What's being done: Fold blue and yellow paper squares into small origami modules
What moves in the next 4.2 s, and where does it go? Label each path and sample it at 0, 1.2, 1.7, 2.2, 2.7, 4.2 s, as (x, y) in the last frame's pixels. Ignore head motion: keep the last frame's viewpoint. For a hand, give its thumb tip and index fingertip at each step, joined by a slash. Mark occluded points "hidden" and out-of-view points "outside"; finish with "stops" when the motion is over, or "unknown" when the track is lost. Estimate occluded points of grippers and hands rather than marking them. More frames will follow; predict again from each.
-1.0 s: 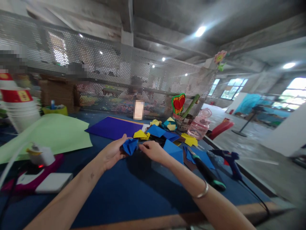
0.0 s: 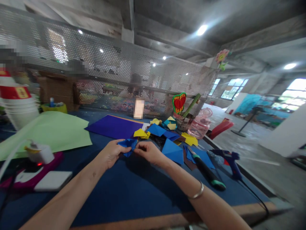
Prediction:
small blue origami module: (128, 146) (130, 147) (132, 147) (131, 148) (134, 143) (121, 137)
left hand: (134, 149)/(132, 143) (134, 150)/(133, 144) (134, 150)/(135, 145) (131, 150)/(134, 145) (139, 148)/(137, 148) (123, 141)/(119, 147)
right hand: (133, 150)/(137, 155) (134, 151)/(136, 155) (136, 152)/(139, 154) (136, 150)/(138, 156) (139, 145)/(143, 152) (146, 139)/(144, 134)

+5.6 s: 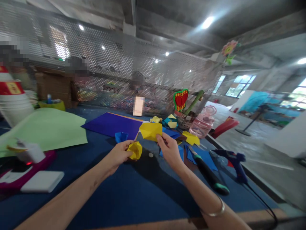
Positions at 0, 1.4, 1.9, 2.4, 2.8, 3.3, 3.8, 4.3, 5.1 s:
creased yellow paper square: (135, 151) (138, 152) (139, 150) (140, 149) (143, 149) (140, 158) (142, 150) (142, 155) (143, 154)
pointed folded yellow paper: (151, 131) (147, 143) stops
left hand: (135, 155)/(139, 143) (137, 145)/(135, 148) (137, 141)/(136, 146) (137, 140)/(134, 147) (145, 150)/(143, 147) (135, 158)/(140, 157) (137, 147)/(136, 149) (137, 146)/(134, 153) (139, 154)/(141, 153)
right hand: (157, 135)/(158, 143) (145, 151)/(145, 152) (147, 147)/(147, 151) (149, 146)/(149, 150) (151, 145)/(151, 148) (144, 153)/(141, 151) (149, 146)/(150, 151) (147, 152)/(142, 149) (147, 145)/(148, 155)

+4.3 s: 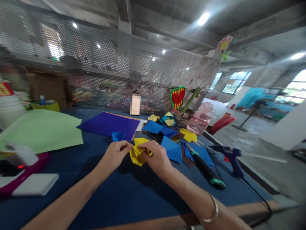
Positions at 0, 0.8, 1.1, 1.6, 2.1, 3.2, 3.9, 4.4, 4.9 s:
creased yellow paper square: (138, 154) (140, 153) (141, 152) (141, 154) (137, 148) (139, 151) (132, 161) (134, 144) (136, 147)
left hand: (133, 145)/(131, 152) (136, 153)/(138, 151) (142, 157)/(141, 158) (141, 162)/(143, 159) unknown
right hand: (144, 151)/(139, 147) (144, 143)/(145, 153) (145, 143)/(145, 149) (145, 143)/(148, 151) (143, 150)/(141, 145) (148, 148)/(145, 150) (140, 161)/(135, 167) (145, 150)/(144, 152) (146, 148)/(148, 138)

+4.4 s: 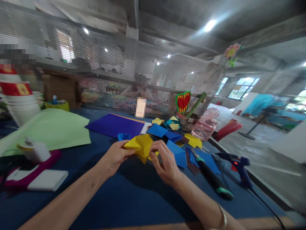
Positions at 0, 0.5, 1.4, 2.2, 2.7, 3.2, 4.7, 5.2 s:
creased yellow paper square: (140, 146) (141, 150) (145, 153) (142, 146) (140, 150) (139, 149) (131, 148) (136, 142)
blue paper square: (178, 154) (178, 154) (178, 154) (178, 154) (174, 152) (160, 150) (146, 149) (155, 148)
left hand: (139, 152)/(139, 144) (135, 151)/(136, 143) (143, 159)/(145, 146) (138, 143)/(137, 144) (141, 146)/(139, 145) (142, 146)/(143, 145) (141, 145)/(141, 145) (133, 139)/(131, 137)
right hand: (151, 153)/(151, 155) (151, 151)/(153, 141) (152, 144)/(153, 148) (152, 144)/(154, 151) (177, 147)/(177, 147) (164, 133)/(164, 138) (153, 143)/(158, 148) unknown

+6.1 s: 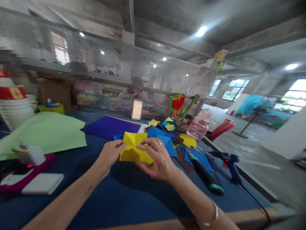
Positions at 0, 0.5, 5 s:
creased yellow paper square: (134, 147) (126, 161) (120, 189)
left hand: (133, 144)/(133, 144) (112, 164)/(110, 148) (105, 213)/(118, 196)
right hand: (139, 160)/(138, 147) (136, 169)/(132, 172) (137, 177)/(131, 189)

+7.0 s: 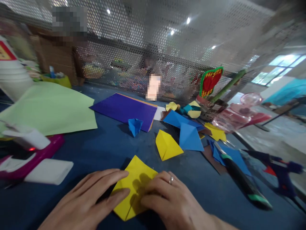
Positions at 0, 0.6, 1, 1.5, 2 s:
creased yellow paper square: (134, 188) (136, 197) (135, 197) (136, 195) (136, 191)
left hand: (108, 204)/(127, 192) (108, 229)/outside (110, 215)/outside (125, 201)/(123, 213) (125, 200)/(127, 210)
right hand: (147, 207)/(141, 204) outside/(144, 213) (150, 227)/(142, 216) outside outside

